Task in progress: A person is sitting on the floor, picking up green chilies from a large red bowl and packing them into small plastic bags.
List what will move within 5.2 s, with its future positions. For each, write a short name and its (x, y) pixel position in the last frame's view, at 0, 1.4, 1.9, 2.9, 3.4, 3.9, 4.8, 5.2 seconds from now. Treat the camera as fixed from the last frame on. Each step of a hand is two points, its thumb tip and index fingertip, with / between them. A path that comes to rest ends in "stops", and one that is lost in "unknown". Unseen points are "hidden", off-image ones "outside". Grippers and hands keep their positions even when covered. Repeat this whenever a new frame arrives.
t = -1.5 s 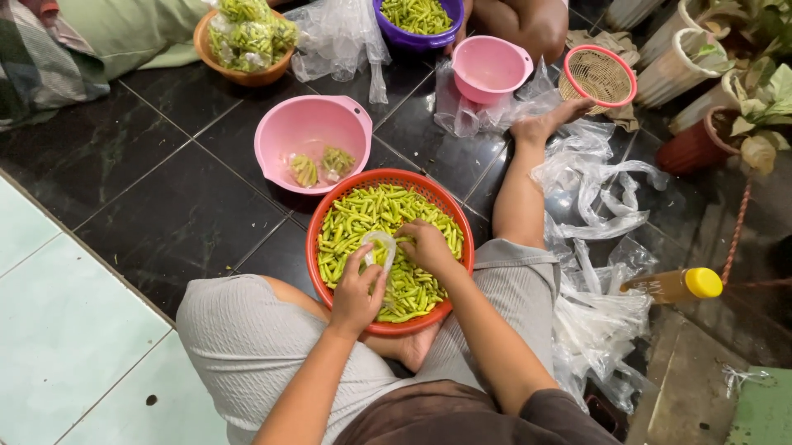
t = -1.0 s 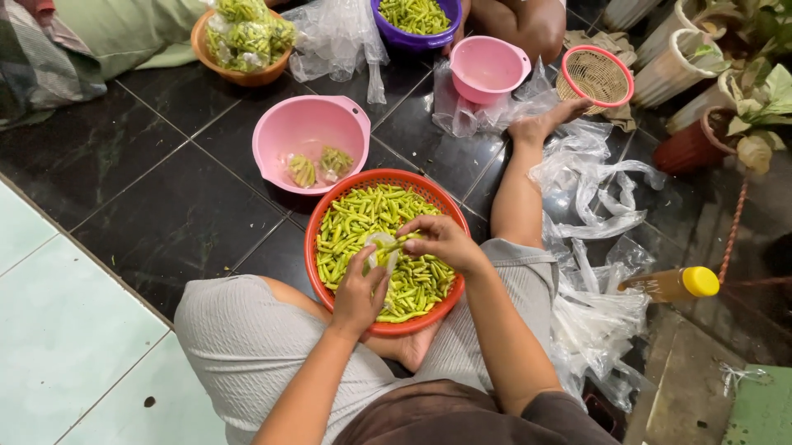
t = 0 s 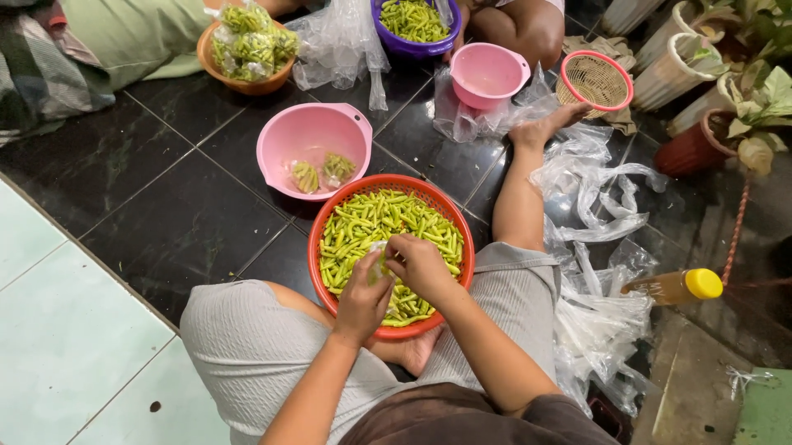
small clear plastic bag: (380, 261) (363, 253) (364, 250) (357, 259) (360, 261) (362, 251) (400, 326) (403, 328)
handful of green chilies: hidden hidden (420, 256) (377, 253) (374, 256) hidden hidden hidden
left hand: (393, 281)/(390, 281) (375, 275)/(371, 275) (376, 271)/(371, 270) (386, 280)/(385, 273) (386, 279)/(382, 275) (372, 274)/(369, 271) (395, 351)/(411, 348) (398, 358)/(399, 354)
right hand: (386, 265)/(391, 258) (413, 268)/(413, 246) (415, 267)/(414, 256) (385, 267)/(386, 257) (385, 253)/(378, 240) (367, 297)/(366, 260) (448, 290)/(423, 275) (457, 304)/(429, 287)

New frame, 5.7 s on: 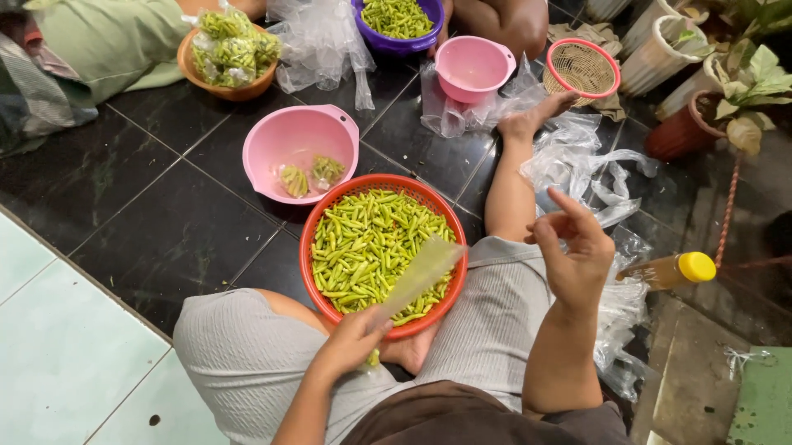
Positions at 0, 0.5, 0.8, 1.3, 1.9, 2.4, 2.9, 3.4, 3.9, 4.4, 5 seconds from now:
small clear plastic bag: (406, 292) (375, 307) (386, 275) (343, 257) (387, 295) (387, 291) (375, 296) (381, 288) (375, 291) (369, 288) (368, 292)
left hand: (386, 327)/(391, 315) (395, 320)/(368, 296) (352, 282)/(385, 287) (357, 279)/(360, 290) (374, 290)/(375, 285) (383, 294)/(381, 291) (368, 290)/(372, 283) (371, 286)/(378, 270) (365, 282)/(361, 279) (359, 283)/(358, 277) (367, 284)/(368, 284)
right hand: (536, 225)/(554, 191) (405, 302)/(412, 308) (366, 320)/(374, 313) (385, 286)/(397, 281) (380, 275)/(380, 273) (380, 270)/(374, 273) (369, 281)/(372, 276) (372, 281)/(370, 273) (369, 290)/(367, 285) (366, 284)/(375, 260) (368, 278)/(355, 278)

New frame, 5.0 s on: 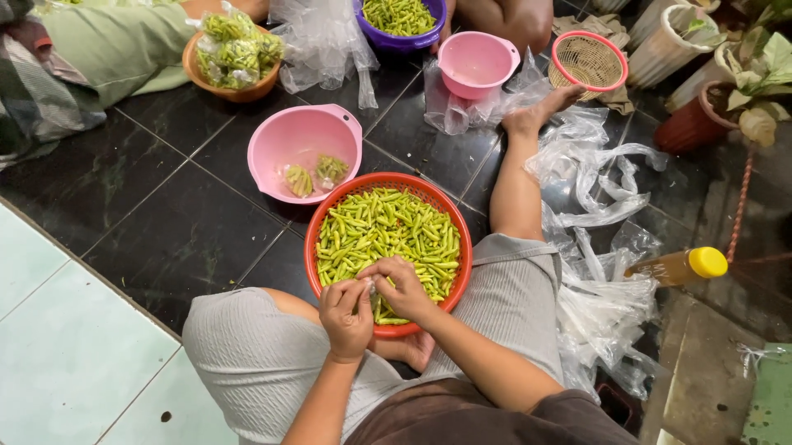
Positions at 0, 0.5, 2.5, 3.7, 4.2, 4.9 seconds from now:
small clear plastic bag: (372, 292) (355, 277) (305, 148) stops
small clear plastic bag: hidden hidden (506, 255) (430, 231) (395, 236) (395, 233)
left hand: (371, 284)/(372, 284) (321, 267)/(320, 262) unknown
right hand: (373, 278)/(359, 278) (356, 262)/(359, 261) (521, 237)/(493, 228) (392, 280)/(402, 277) (394, 285)/(407, 257) (406, 278)/(402, 270)

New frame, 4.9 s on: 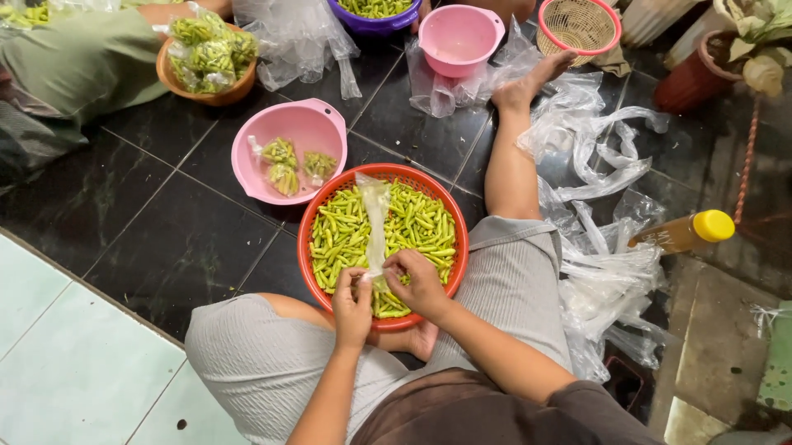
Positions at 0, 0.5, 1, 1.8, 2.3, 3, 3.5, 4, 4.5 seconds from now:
small clear plastic bag: (374, 229) (356, 235) (367, 241) (365, 263) (370, 268) (369, 274) (390, 276) (348, 271) (304, 257)
left hand: (372, 279)/(373, 276) (363, 272)/(366, 267) (365, 280)/(361, 268) (399, 293)/(392, 299) (359, 272)/(362, 269) (370, 279)/(366, 278) (403, 305)/(394, 301) (342, 291)/(347, 287) (317, 279)/(316, 274)
right hand: (389, 273)/(383, 266) (386, 279)/(384, 265) (381, 282)/(382, 263) (395, 264)/(401, 242) (381, 283)/(383, 278) (383, 275)/(378, 271) (408, 278)/(401, 271) (367, 247)/(365, 233) (346, 265)/(338, 245)

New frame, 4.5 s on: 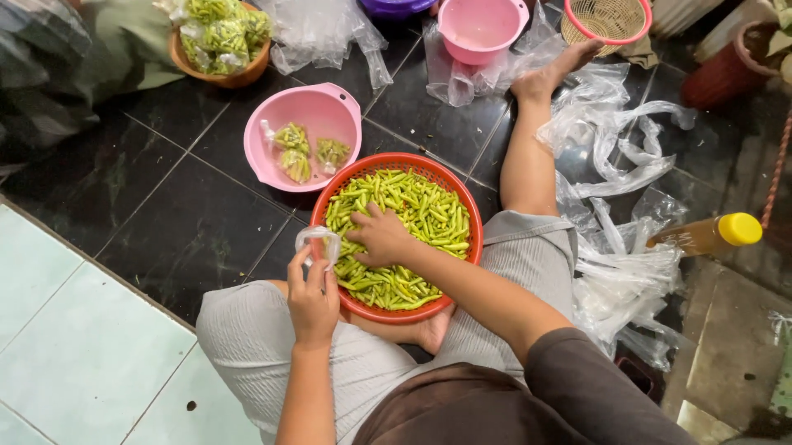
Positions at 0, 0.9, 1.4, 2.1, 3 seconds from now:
small clear plastic bag: (318, 247) (362, 257) (374, 250) (368, 252) (355, 260)
handful of green chilies: hidden hidden (406, 238) (386, 237) (375, 251)
left hand: (330, 269)/(329, 265) (378, 273)/(373, 273) (379, 272)/(378, 267) (381, 271)/(379, 268) (385, 274)/(388, 271)
right hand: (358, 257)/(350, 236) (401, 259)/(398, 232) (407, 244)/(400, 233) (396, 247)/(390, 226) (383, 258)/(378, 248)

